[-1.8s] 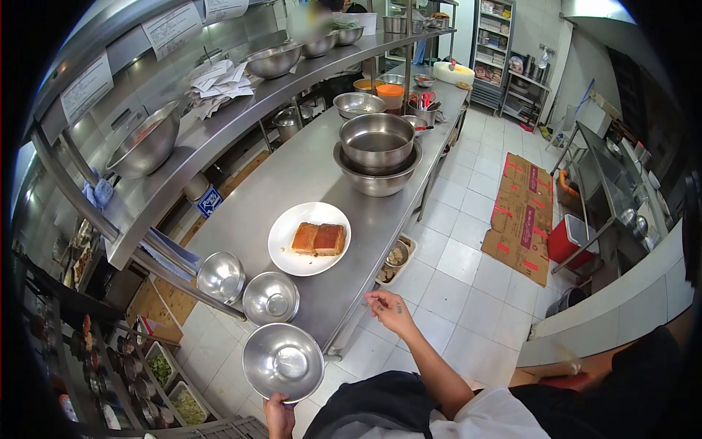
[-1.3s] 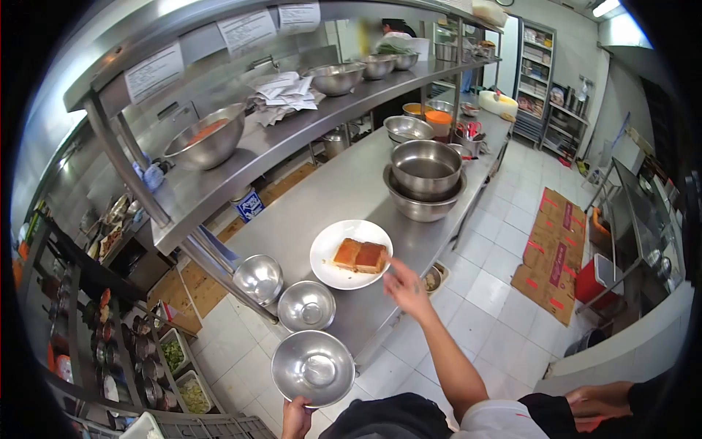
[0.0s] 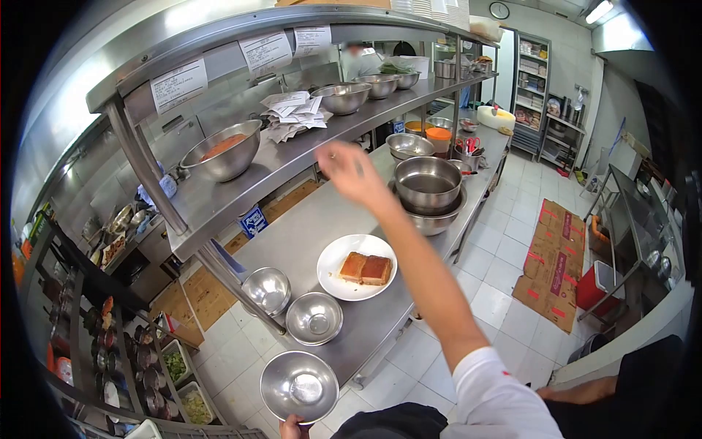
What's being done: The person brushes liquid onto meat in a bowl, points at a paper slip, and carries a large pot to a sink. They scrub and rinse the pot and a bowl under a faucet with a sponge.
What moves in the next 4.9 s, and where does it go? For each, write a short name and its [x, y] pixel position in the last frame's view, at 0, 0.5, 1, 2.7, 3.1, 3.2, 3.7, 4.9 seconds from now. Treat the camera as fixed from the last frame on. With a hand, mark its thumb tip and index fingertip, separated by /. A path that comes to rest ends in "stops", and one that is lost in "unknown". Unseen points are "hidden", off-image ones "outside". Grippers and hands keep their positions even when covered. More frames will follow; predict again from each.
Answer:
small steel bowl: [299, 387] [316, 377] [324, 375] hidden [370, 354] [371, 354] [361, 359] [366, 328]
left hand: [297, 416]/[298, 405] [308, 405]/[306, 390] [315, 404]/[314, 387] unknown
right hand: [323, 164]/[324, 155] [404, 362]/[406, 368] [406, 368]/[405, 372] unknown

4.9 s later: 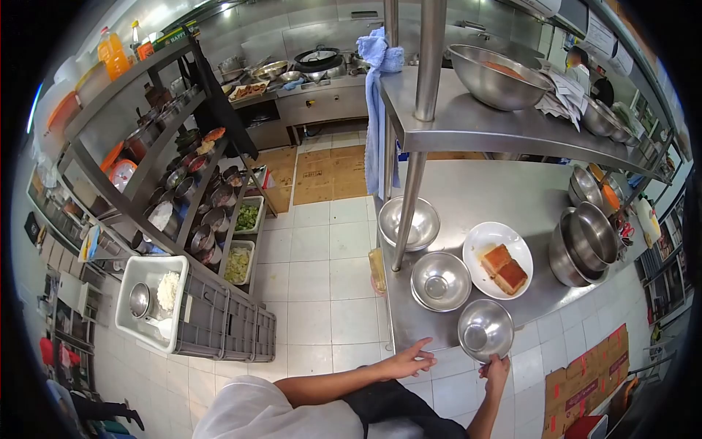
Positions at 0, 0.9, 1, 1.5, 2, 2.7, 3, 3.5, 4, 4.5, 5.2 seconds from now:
small steel bowl: [486, 329] [492, 324] [488, 324] [468, 337] [406, 336] [501, 303] [525, 254] [528, 215] stops
left hand: [435, 360]/[431, 339] [472, 344]/[454, 339] [469, 346]/[453, 336] [436, 363]/[428, 337] [372, 344]/[382, 332] [473, 334]/[469, 319] [482, 345]/[479, 337] [507, 329]/[502, 323] [549, 247]/[546, 245] [564, 232]/[562, 234] [560, 231]/[560, 234]
right hand: [493, 355]/[492, 352] [505, 346]/[501, 340] [503, 345]/[499, 338] [487, 359]/[483, 353] [437, 403]/[429, 398] [503, 329]/[498, 330] [532, 274]/[529, 274] [527, 225]/[524, 231] [564, 284]/[560, 283] [610, 267]/[606, 269] [607, 265]/[606, 266]

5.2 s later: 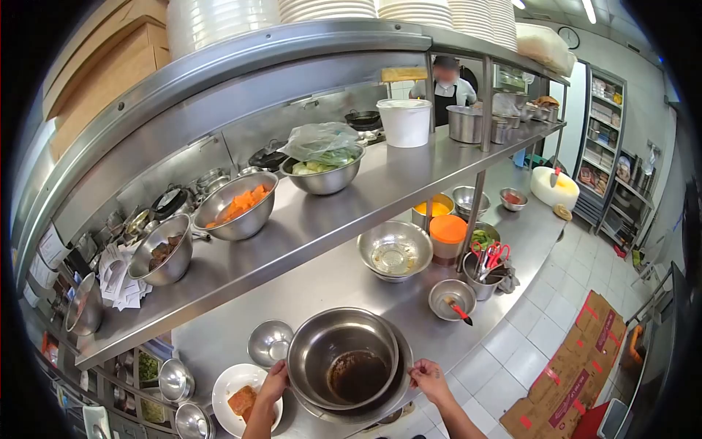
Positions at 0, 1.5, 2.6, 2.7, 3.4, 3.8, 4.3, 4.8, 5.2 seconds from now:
large steel basin: [356, 379] [679, 292] hidden hidden hidden hidden hidden hidden hidden
left hand: [289, 364]/[296, 365] [671, 270]/[670, 273] unknown

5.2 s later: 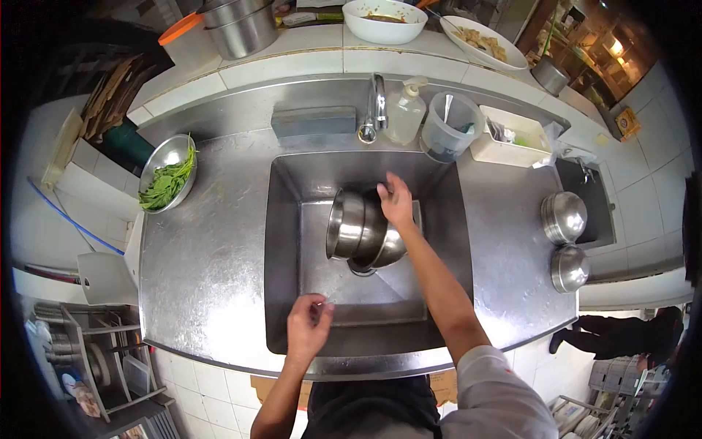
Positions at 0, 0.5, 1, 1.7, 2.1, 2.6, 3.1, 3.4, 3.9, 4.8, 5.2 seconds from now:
large steel pot: [353, 226] [353, 226] [353, 226] [366, 243] [367, 220] [370, 220] [346, 236] [368, 220] [376, 253] [374, 224] [359, 221]
left hand: [330, 306]/[322, 302] [332, 236]/[331, 233] [371, 190]/[378, 189] [365, 230]/[354, 233] [397, 235]/[394, 234] [351, 247]/[353, 254] [326, 263]/[327, 269] [335, 244]/[335, 249] [333, 266]/[333, 278] [351, 217]/[348, 226] [325, 218]/[318, 216]
right hand: [377, 185]/[385, 174] [369, 181]/[363, 178] [378, 195]/[371, 198] [371, 197]/[370, 204] [401, 226]/[405, 222] [402, 218]/[410, 213] [393, 229]/[398, 228] [416, 227]/[418, 229] [405, 215]/[408, 210] [419, 204]/[419, 193] [420, 211]/[422, 205]

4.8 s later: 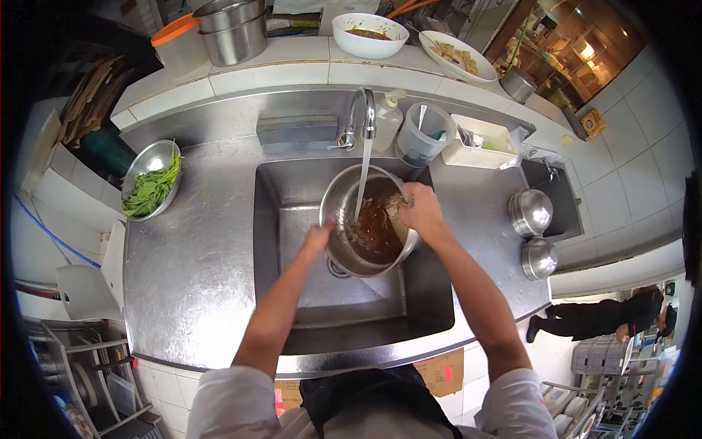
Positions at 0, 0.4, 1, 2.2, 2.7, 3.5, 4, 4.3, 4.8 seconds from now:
large steel pot: [370, 221] [358, 218] [352, 247] [372, 261] [346, 242] [346, 233] [346, 243] [338, 231] [327, 200]
blue-gray sponge: hidden hidden hidden hidden hidden [427, 127] [425, 131] [423, 133] [431, 147]
left hand: [335, 219]/[331, 229] [313, 220]/[306, 219] [313, 249]/[312, 256] [335, 243]/[329, 238] [342, 212]/[344, 214] [322, 238]/[312, 246] [329, 249]/[311, 253] [320, 243]/[301, 246] [269, 201]/[271, 216]
right hand: [402, 204]/[401, 195] [400, 211]/[401, 206] [373, 249]/[371, 243] [388, 252]/[386, 244] [370, 231]/[373, 227] [434, 119]/[432, 123] [419, 145]/[416, 143] [427, 142]/[415, 128] [429, 145]/[423, 122]

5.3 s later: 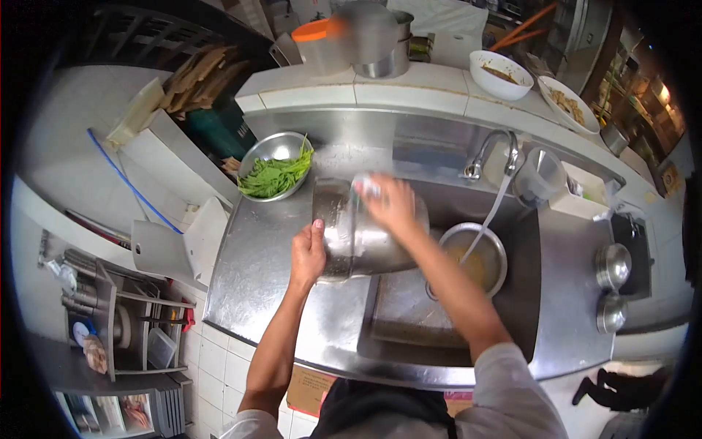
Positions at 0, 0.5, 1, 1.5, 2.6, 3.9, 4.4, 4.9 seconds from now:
large steel pot: [365, 228] [333, 226] [346, 241] [330, 279] [342, 265] [328, 259] [311, 264] [324, 273]
blue-gray sponge: [367, 188] [340, 205] [296, 258] [312, 283] [284, 244] [277, 269] [338, 214] [285, 219]
left hand: [319, 220]/[323, 239] [288, 230]/[294, 245] [298, 275]/[303, 278] [277, 259]/[283, 272] [294, 301]/[298, 304] [295, 309]/[295, 310] [257, 267]/[264, 281] [271, 284]/[279, 298]
right hand: [358, 197]/[364, 186] [344, 220]/[342, 205] [289, 259]/[287, 244] [314, 292]/[311, 273] [278, 252]/[277, 233] [277, 291]/[268, 276] [329, 217]/[340, 209] [282, 238]/[282, 219]

